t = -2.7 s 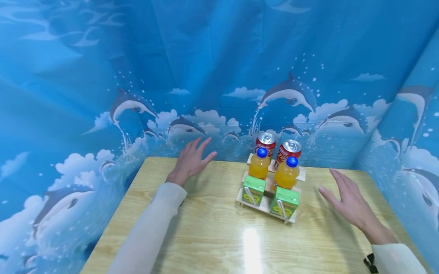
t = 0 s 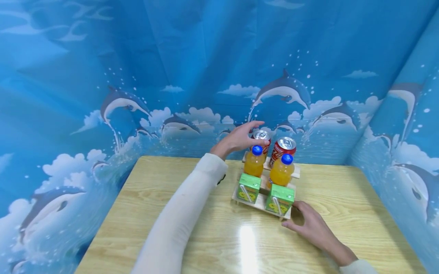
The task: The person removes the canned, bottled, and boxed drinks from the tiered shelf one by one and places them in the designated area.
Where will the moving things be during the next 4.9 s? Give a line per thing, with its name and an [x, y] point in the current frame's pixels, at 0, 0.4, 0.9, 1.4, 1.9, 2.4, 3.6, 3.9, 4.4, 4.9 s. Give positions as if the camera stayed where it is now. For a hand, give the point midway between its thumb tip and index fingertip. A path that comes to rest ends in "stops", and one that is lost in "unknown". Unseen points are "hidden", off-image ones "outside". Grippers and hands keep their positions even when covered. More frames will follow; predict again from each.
red soda can: [261, 142] [260, 142] [260, 142] [248, 143] [227, 142] [206, 148] [173, 157] [168, 160] [165, 165] [163, 167]
left hand: [267, 132] [267, 137] [265, 136] [253, 132] [231, 132] [208, 137] [173, 148] [169, 150] [165, 154] [163, 157]

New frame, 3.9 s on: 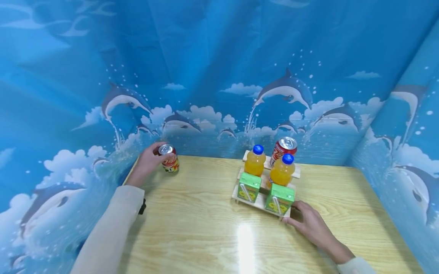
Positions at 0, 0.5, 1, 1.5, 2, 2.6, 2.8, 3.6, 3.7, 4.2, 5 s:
red soda can: [169, 158] [165, 163] stops
left hand: [170, 149] [165, 152] [164, 155] [163, 156] [164, 153] [168, 145] [170, 142] [186, 130] [189, 130] [209, 126] [241, 129]

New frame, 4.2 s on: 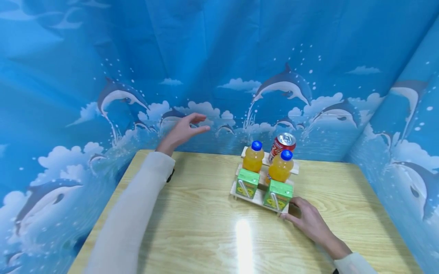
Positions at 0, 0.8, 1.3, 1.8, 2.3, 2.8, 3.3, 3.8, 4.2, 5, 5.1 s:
red soda can: [283, 146] [283, 146] [283, 146] [283, 146] [283, 146] [283, 146] [283, 146] [284, 146] [283, 145] [276, 139] [273, 138]
left hand: [208, 123] [239, 126] [257, 125] [271, 127] [281, 132] [285, 137] [287, 139] [290, 141] [290, 141] [281, 131] [278, 129]

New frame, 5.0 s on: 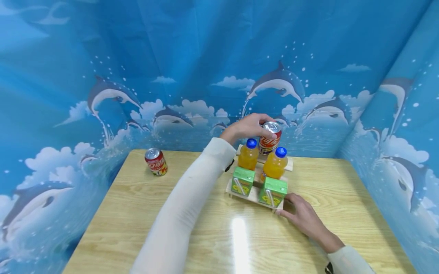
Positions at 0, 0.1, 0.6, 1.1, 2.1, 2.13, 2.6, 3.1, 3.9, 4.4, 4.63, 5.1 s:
red soda can: [270, 137] [267, 135] [248, 130] [227, 133] [195, 146] [194, 147] [186, 154] [181, 158] stops
left hand: [275, 129] [272, 127] [252, 121] [230, 124] [197, 137] [196, 138] [188, 144] [183, 148] [182, 146] [188, 140] [192, 137] [207, 137]

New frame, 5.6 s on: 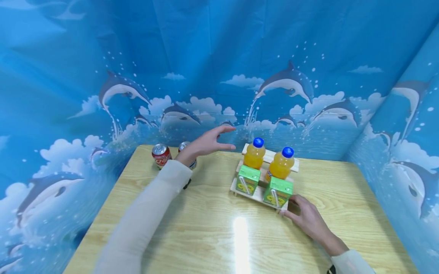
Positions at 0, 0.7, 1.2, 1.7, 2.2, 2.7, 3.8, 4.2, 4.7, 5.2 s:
orange soda bottle with blue cap: [254, 156] [254, 156] [255, 156] [255, 155] [254, 154] [249, 147] [216, 139] [202, 142] [186, 147] [171, 151]
left hand: [235, 137] [253, 144] [260, 151] [261, 151] [258, 147] [253, 138] [218, 129] [203, 132] [186, 136] [170, 141]

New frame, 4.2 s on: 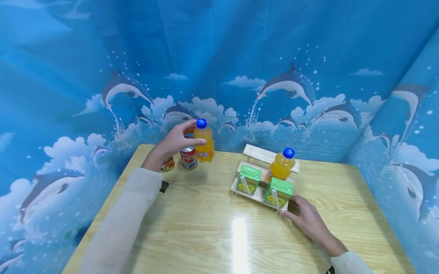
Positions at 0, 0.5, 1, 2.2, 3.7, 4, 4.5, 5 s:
orange soda bottle with blue cap: [204, 142] [188, 146] [173, 150] [149, 169] [143, 175] stops
left hand: [205, 132] [188, 135] [172, 140] [145, 157] [141, 163] [141, 157] [150, 147] [167, 143]

